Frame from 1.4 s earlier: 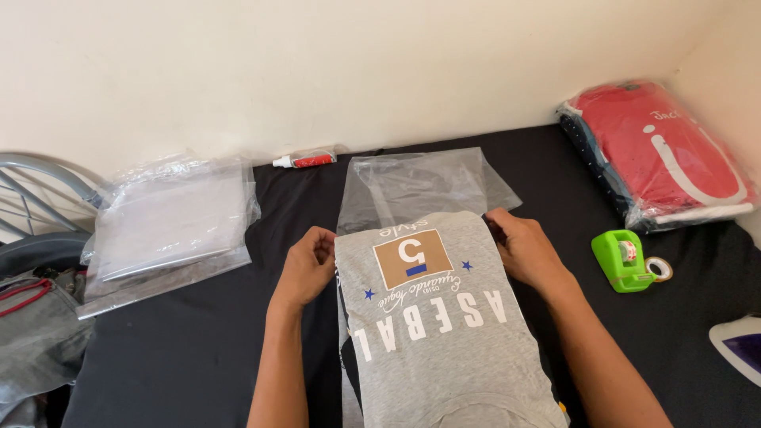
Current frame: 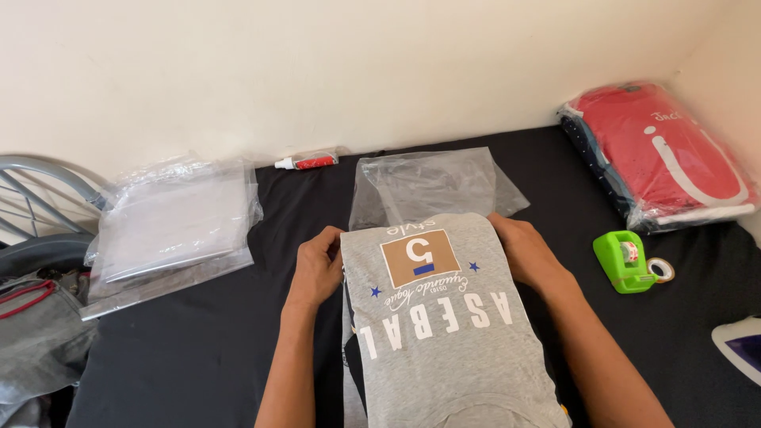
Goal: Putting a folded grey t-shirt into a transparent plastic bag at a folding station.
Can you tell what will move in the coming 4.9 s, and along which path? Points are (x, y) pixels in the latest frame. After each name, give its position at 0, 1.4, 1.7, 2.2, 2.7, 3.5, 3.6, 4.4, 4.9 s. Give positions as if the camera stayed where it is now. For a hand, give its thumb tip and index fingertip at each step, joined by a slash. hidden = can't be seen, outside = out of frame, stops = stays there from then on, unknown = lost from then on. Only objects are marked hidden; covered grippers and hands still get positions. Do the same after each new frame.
transparent plastic bag: (430, 188) (433, 182) (432, 186) (436, 187) (438, 183) (432, 184) (430, 183) (435, 189) (452, 182)
left hand: (348, 246)/(347, 241) (374, 230)/(360, 235) (386, 234)/(359, 237) (392, 212)/(362, 239) (386, 228)/(360, 244) (350, 239)/(340, 254) (353, 237)/(343, 251) (346, 245)/(360, 250) (359, 251)/(370, 248)
right hand: (484, 244)/(483, 227) (478, 223)/(475, 230) (469, 238)/(459, 231) (463, 237)/(471, 229) (466, 235)/(477, 235) (486, 231)/(495, 226) (480, 231)/(486, 221) (472, 244)/(472, 239) (488, 218)/(493, 215)

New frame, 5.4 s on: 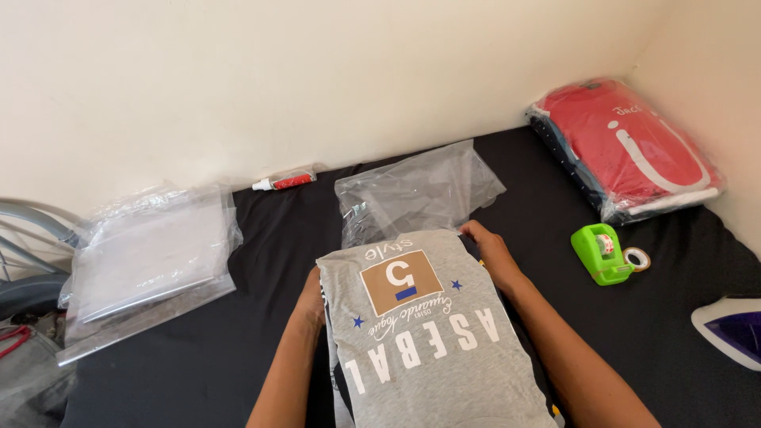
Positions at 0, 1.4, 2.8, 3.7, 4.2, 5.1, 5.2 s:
transparent plastic bag: (415, 194) (408, 196) (407, 191) (359, 186) (373, 199) (395, 203) (400, 201)
left hand: (341, 263)/(351, 259) (328, 271)/(323, 268) (322, 245)/(314, 245) (290, 251)/(284, 262) (332, 301)/(328, 283) (346, 297)/(345, 288) (348, 296)/(348, 285)
right hand: (461, 239)/(457, 237) (461, 235)/(468, 233) (454, 241)/(457, 238) (397, 207)/(409, 203) (427, 238)/(428, 234) (451, 258)/(441, 244) (453, 259)/(442, 243)

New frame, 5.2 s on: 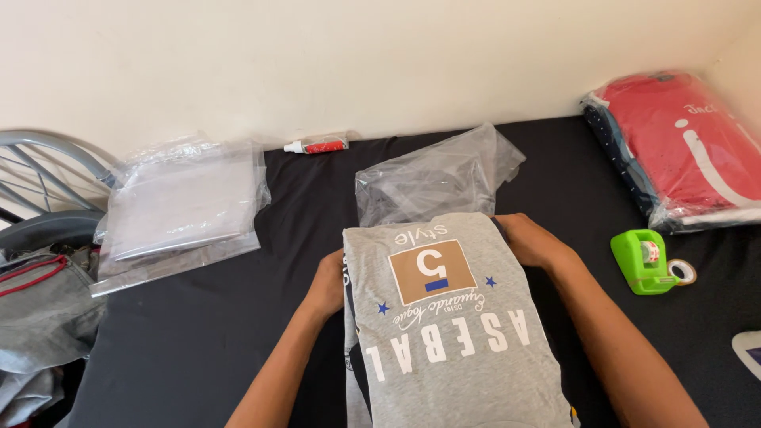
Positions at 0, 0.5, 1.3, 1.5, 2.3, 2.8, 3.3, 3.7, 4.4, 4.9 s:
stack of folded t-shirts with grey printed shirt on top: (449, 339) (438, 350) (439, 354) (452, 354) (448, 351) (443, 340) (442, 335) (440, 336) (435, 333) (434, 331)
transparent plastic bag: (434, 180) (440, 185) (438, 187) (448, 190) (428, 182) (420, 175) (423, 175) (418, 173) stops
left hand: (370, 270)/(371, 259) (360, 246)/(381, 254) (361, 249)/(367, 253) (361, 245)/(361, 247) (357, 234)/(350, 238) (345, 247)/(341, 231) (336, 242)/(335, 239) (342, 248)/(338, 245) (361, 237)/(351, 238) (352, 231)/(342, 250)
right hand: (482, 246)/(471, 228) (489, 232)/(475, 228) (485, 247)/(473, 237) (481, 252)/(477, 240) (495, 228)/(499, 222) (489, 225)/(486, 217) (462, 233)/(475, 224) (465, 230)/(464, 232) (465, 210)/(459, 223) (445, 232)/(464, 226)

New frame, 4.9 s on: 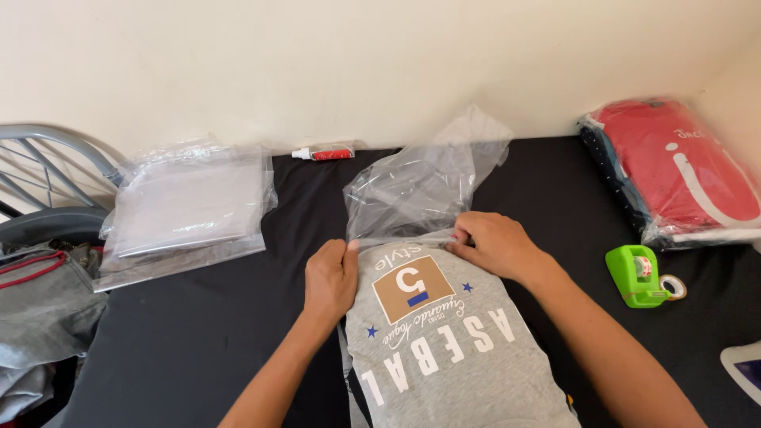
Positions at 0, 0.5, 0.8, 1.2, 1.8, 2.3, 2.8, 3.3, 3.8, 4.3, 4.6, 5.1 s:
stack of folded t-shirts with grey printed shirt on top: (436, 346) (431, 350) (436, 350) (441, 349) (438, 351) (448, 349) (437, 352) (432, 355) (470, 338) (473, 345) (463, 368) (468, 370)
transparent plastic bag: (421, 184) (410, 187) (411, 188) (411, 186) (407, 187) (410, 185) (410, 191) (442, 189) (542, 192) stops
left hand: (357, 243)/(345, 261) (340, 265)/(328, 275) (339, 266)/(324, 286) (333, 258)/(325, 266) (336, 293)/(328, 288) (341, 274)/(357, 272) (337, 280)/(345, 278) (337, 302)/(350, 286) (419, 274)/(399, 258) (427, 381)/(400, 347) (425, 404)/(402, 356) (515, 388)/(474, 275)
right hand: (448, 247)/(467, 242) (451, 248)/(463, 242) (450, 251)/(459, 244) (450, 252)/(457, 244) (450, 254)/(457, 246) (456, 252)/(461, 245) (461, 243)/(462, 237) (486, 231)/(477, 238) (566, 237)/(549, 238) (555, 327)/(533, 325) (544, 365)/(544, 347) (506, 345)/(520, 284)

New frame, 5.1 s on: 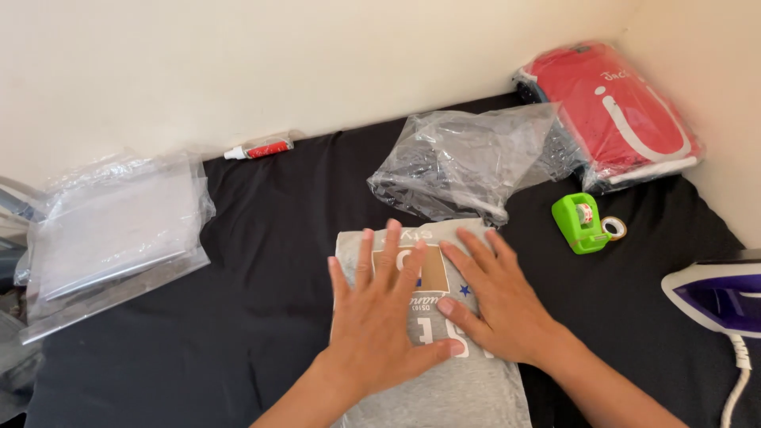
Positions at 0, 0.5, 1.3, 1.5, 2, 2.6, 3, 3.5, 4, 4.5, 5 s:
stack of folded t-shirts with grey printed shirt on top: (428, 335) (424, 322) (420, 316) (420, 316) (420, 316) (420, 316) (424, 327) (424, 328) (423, 329) (422, 327) (423, 322)
transparent plastic bag: (468, 160) (468, 160) (461, 144) (459, 138) (454, 155) (448, 176) (449, 185) (442, 179) stops
left hand: (457, 344)/(404, 243) (461, 330)/(421, 242) (375, 173)/(367, 155) (370, 149)/(372, 152) (379, 177)/(366, 186) (361, 209)/(360, 226) (351, 224)/(352, 235) (330, 235)/(346, 236) (355, 251)/(349, 245) stops
right hand: (448, 305)/(454, 244) (453, 291)/(458, 234) (482, 199)/(489, 190) (487, 189)/(486, 183) (497, 180)/(491, 177) (475, 236)/(478, 230) (484, 233)/(466, 235) (510, 240)/(490, 230) (486, 250)/(486, 240) (484, 249)/(487, 242) (485, 249)/(487, 232)

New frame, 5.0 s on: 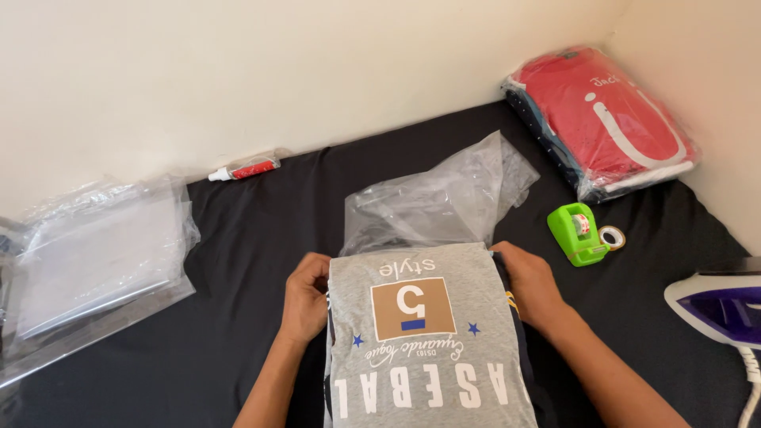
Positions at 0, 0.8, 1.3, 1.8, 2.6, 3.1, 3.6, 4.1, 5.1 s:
stack of folded t-shirts with grey printed shirt on top: (423, 359) (430, 364) (428, 365) (425, 365) (437, 371) (430, 375) stops
transparent plastic bag: (434, 201) (431, 215) (426, 212) (424, 214) (427, 221) (423, 225) (420, 226) stops
left hand: (353, 285)/(344, 276) (353, 291)/(357, 279) (340, 298)/(332, 293) (340, 301)/(340, 289) (343, 294)/(355, 282) (337, 308)/(329, 300) (322, 303)/(319, 301) (349, 295)/(335, 290) (360, 286)/(331, 305)
right hand: (486, 278)/(487, 259) (486, 285)/(475, 270) (490, 291)/(481, 267) (478, 296)/(474, 269) (487, 280)/(481, 264) (482, 299)/(471, 273) (486, 304)/(473, 279) (481, 275)/(476, 276) (480, 270)/(470, 275)

